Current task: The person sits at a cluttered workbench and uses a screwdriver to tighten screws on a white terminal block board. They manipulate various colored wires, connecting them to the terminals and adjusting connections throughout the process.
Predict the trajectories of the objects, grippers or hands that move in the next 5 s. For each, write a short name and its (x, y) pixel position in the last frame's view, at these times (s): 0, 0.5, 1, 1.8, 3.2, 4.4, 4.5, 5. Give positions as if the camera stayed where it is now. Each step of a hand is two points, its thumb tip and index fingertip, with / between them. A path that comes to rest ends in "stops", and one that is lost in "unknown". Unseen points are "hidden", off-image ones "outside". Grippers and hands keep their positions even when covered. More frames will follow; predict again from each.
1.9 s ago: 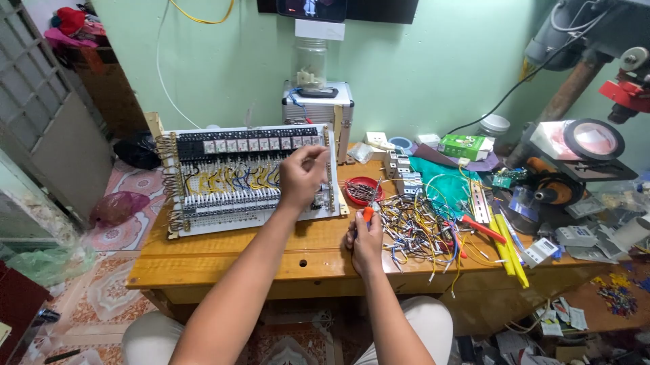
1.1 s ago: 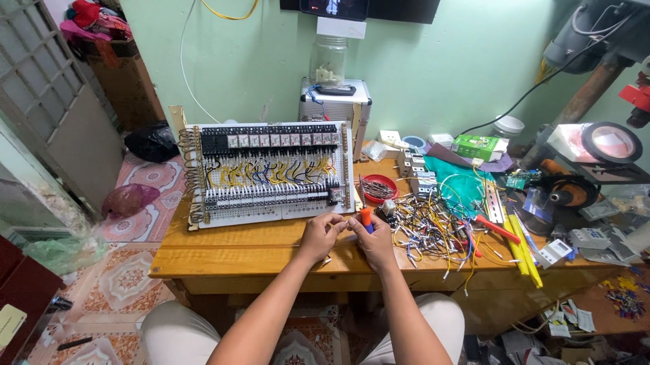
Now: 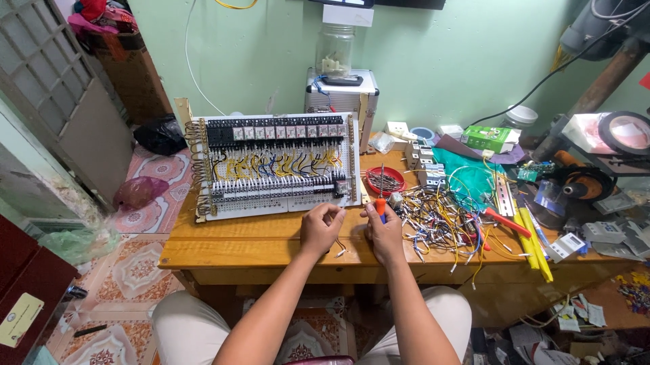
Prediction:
orange and blue screwdriver: (381, 204) (381, 204) (380, 204) (379, 203) (377, 200) (327, 138) stops
short yellow wire with white ends: (338, 238) (334, 231) (335, 231) (335, 170) (320, 164) stops
left hand: (342, 212)/(341, 214) (334, 208)/(332, 206) (335, 211)/(333, 208) (336, 158)/(332, 154) (320, 159)/(316, 153) stops
right hand: (367, 203)/(365, 207) (369, 206)/(366, 207) (369, 205)/(366, 207) (367, 206)/(366, 207) (376, 206)/(367, 205) (333, 143)/(332, 135) (333, 143)/(330, 134) (329, 146)/(328, 139)

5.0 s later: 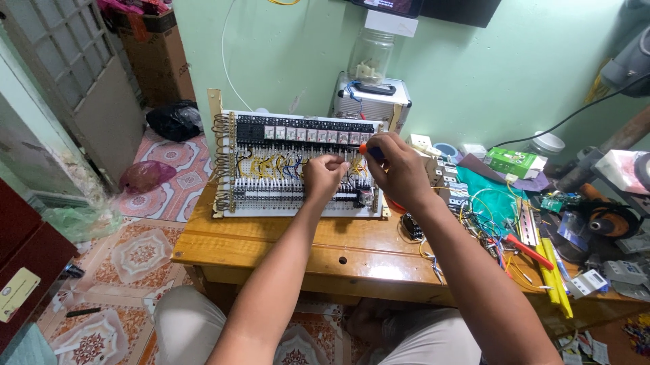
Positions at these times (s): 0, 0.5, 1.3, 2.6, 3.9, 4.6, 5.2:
right hand: (367, 155)/(367, 147) (355, 152)/(356, 150) (360, 151)/(356, 139) (361, 149)/(356, 146) (361, 169)/(353, 156) (367, 155)/(366, 151) (358, 153)/(366, 147)

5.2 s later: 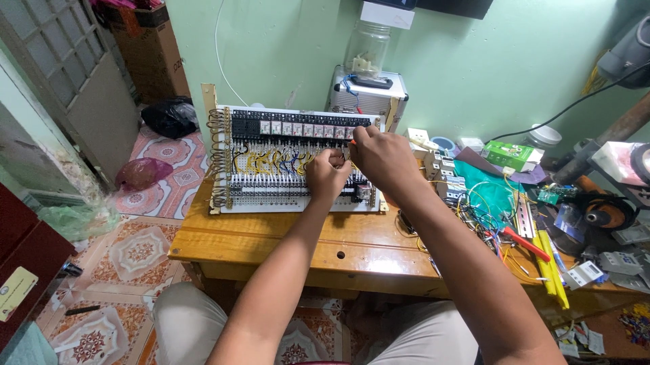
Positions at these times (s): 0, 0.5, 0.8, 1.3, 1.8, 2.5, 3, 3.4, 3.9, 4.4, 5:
orange and blue screwdriver: (353, 144) (357, 142) (355, 143) (345, 156) (339, 170) (339, 163) (334, 145) (324, 141) (312, 138) (315, 137) (308, 141)
short yellow wire with white ends: (345, 164) (337, 164) (331, 170) (320, 161) (316, 157) (320, 160) (315, 160) (315, 159) hidden hidden hidden
left hand: (348, 165)/(342, 156) (332, 188)/(333, 176) (320, 185)/(323, 176) (313, 167)/(305, 158) (309, 148)/(303, 148) (315, 153)/(309, 154) (309, 153)/(305, 155) stops
right hand: (355, 147)/(363, 141) (359, 147)/(362, 141) (352, 145)/(358, 138) (346, 162)/(349, 152) (341, 180)/(344, 169) (340, 174)/(344, 163) (334, 151)/(339, 141) (323, 147)/(328, 138) (311, 144)/(315, 135) (312, 140)/(318, 130) (306, 146)/(307, 135)

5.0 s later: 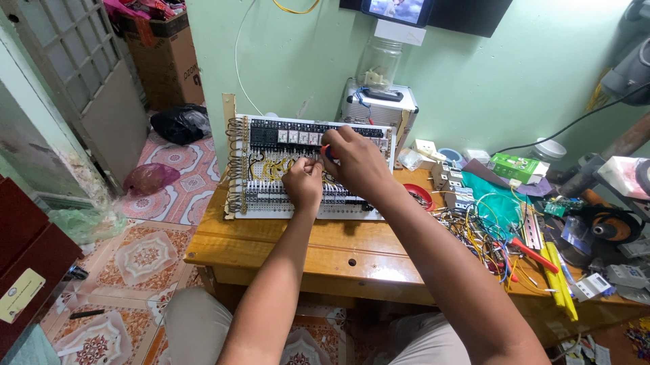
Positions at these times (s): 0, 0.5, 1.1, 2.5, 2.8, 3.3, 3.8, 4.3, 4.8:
orange and blue screwdriver: (325, 150) (316, 152) (316, 151) (348, 142) hidden hidden hidden hidden hidden
left hand: (319, 163)/(317, 163) (315, 164)/(316, 164) (316, 163)/(316, 163) (326, 166)/(327, 162) (327, 168)/(333, 166) (334, 176)/(334, 167) (339, 177)/(340, 171) (342, 175)/(342, 171) (336, 173)/(334, 166)
right hand: (323, 155)/(324, 144) (317, 153)/(321, 149) (323, 155)/(318, 146) (344, 146)/(340, 135) (337, 162)/(335, 160) (343, 159)/(348, 165) (347, 163)/(350, 167) (344, 164)/(348, 167) (343, 160)/(346, 163)

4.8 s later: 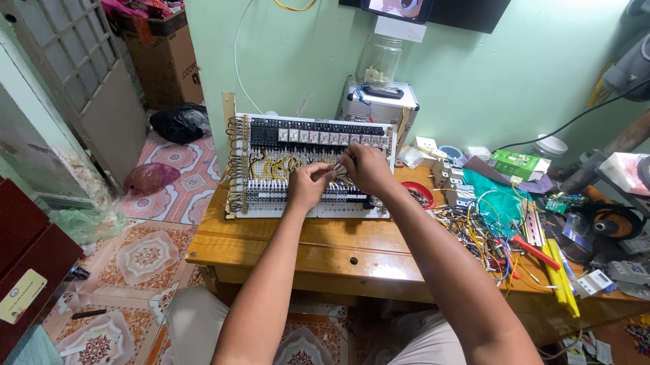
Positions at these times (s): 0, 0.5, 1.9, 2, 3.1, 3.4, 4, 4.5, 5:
left hand: (336, 173)/(334, 165) (322, 162)/(318, 160) (319, 161)/(318, 161) (320, 161)/(318, 161) (318, 163)/(318, 162) stops
right hand: (343, 160)/(346, 162) (330, 177)/(327, 169) (359, 181)/(347, 163) (359, 180)/(347, 163) (361, 183)/(350, 174) (360, 182)/(349, 175) (356, 183)/(349, 178) (354, 186)/(350, 179) (345, 182)/(344, 176)

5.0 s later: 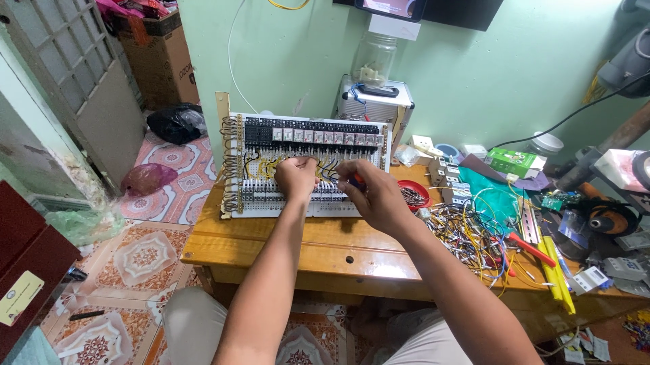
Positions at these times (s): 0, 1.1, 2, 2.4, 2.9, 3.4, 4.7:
orange and blue screwdriver: (352, 179) (321, 161) (317, 156) (306, 157) (311, 158) (407, 196) (502, 175)
left hand: (313, 164)/(315, 162) (314, 165)/(316, 162) (313, 165)/(313, 162) (309, 164)/(311, 161) (311, 164)/(312, 162) (314, 169)/(312, 164) (327, 169)/(338, 172)
right hand: (341, 181)/(340, 175) (328, 157)/(322, 157) (319, 157)/(322, 154) (312, 153)/(319, 152) (311, 159)/(318, 154) (406, 213)/(420, 199) (506, 191)/(496, 181)

